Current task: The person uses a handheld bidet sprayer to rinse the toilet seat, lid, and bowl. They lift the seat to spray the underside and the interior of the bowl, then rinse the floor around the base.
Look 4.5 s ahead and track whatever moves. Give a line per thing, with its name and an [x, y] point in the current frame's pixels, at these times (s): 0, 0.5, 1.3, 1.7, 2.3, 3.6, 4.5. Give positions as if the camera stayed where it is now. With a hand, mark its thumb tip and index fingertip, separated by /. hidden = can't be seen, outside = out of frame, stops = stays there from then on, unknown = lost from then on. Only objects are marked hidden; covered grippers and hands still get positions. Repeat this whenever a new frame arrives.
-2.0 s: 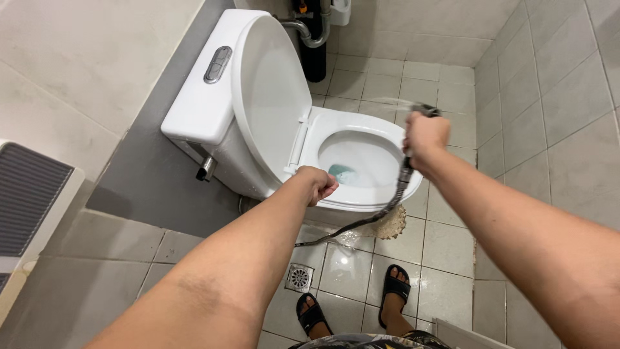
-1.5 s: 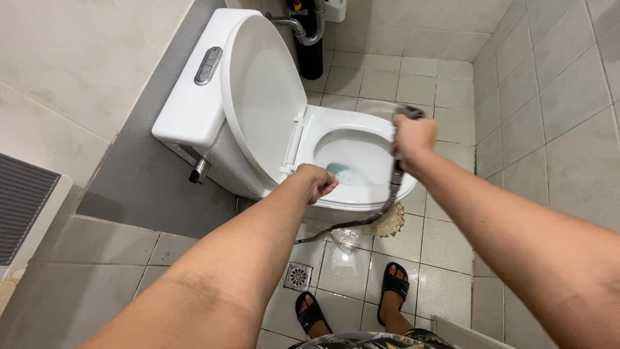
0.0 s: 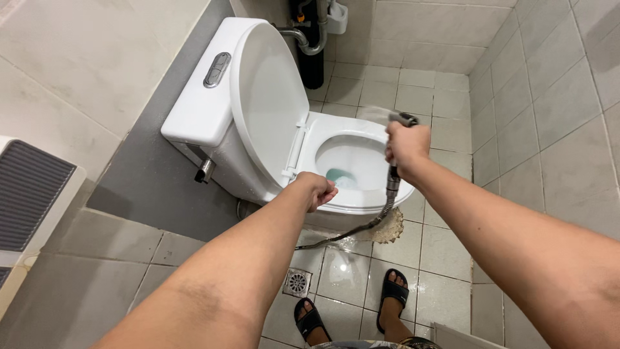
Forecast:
handheld bidet sprayer with hose: [398, 143] [449, 174] [451, 200] [440, 216] [409, 230] [438, 213] [439, 214]
left hand: [331, 188]/[333, 185] [339, 189]/[341, 186] [344, 196]/[346, 194] [337, 205]/[339, 203] [324, 213]/[326, 210] [332, 206]/[335, 206] [342, 210]/[343, 206]
right hand: [394, 130]/[394, 135] [445, 158]/[444, 164] [450, 182]/[450, 189] [436, 201]/[433, 206] [401, 216]/[399, 220] [436, 201]/[431, 204] [440, 196]/[438, 201]

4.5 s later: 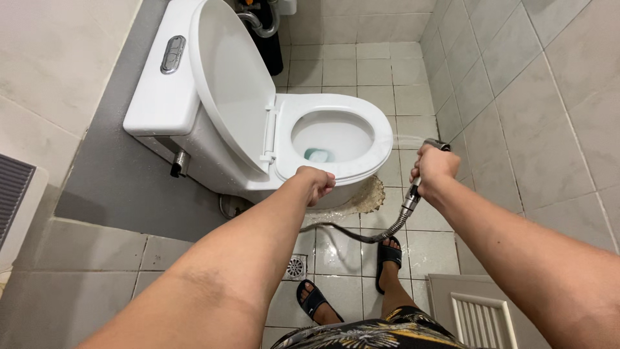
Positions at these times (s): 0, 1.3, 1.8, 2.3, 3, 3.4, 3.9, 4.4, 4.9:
handheld bidet sprayer with hose: [425, 165] [430, 131] [384, 131] [360, 172] [293, 223] [368, 209] [315, 230] [311, 241] [371, 255]
left hand: [333, 182]/[333, 178] [323, 181]/[322, 176] [314, 188]/[313, 182] [302, 196]/[301, 191] [266, 184]/[271, 192] [223, 207]/[239, 212] [204, 229]/[220, 241] [210, 236]/[224, 246] [208, 244]/[220, 255]
right hand: [423, 149]/[422, 152] [430, 117]/[427, 120] [376, 125]/[371, 123] [344, 173]/[347, 179] [289, 235]/[296, 231] [352, 211]/[361, 220] [304, 228]/[311, 233] [299, 237]/[310, 245] [354, 240]/[357, 253]

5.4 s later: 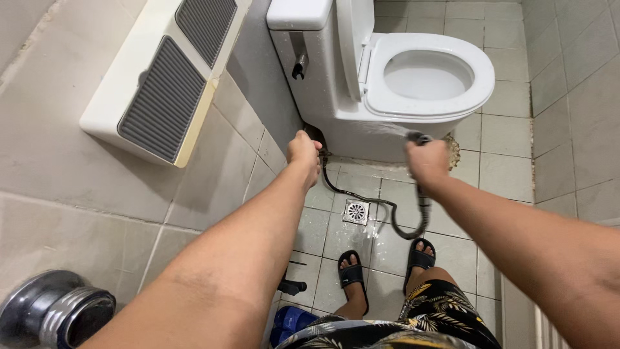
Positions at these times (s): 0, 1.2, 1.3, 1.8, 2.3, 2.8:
handheld bidet sprayer with hose: [419, 155] [431, 155] [413, 156] [485, 154] [428, 152] [488, 143]
left hand: [302, 136]/[316, 146] [314, 129]/[325, 138] [317, 126]/[328, 135] [334, 122]/[346, 131] [350, 115]/[363, 128] [359, 112]/[372, 123]
right hand: [408, 146]/[410, 157] [417, 150]/[419, 158] [401, 153]/[406, 162] [473, 140]/[476, 154] [419, 149]/[419, 158] [474, 132]/[476, 143]

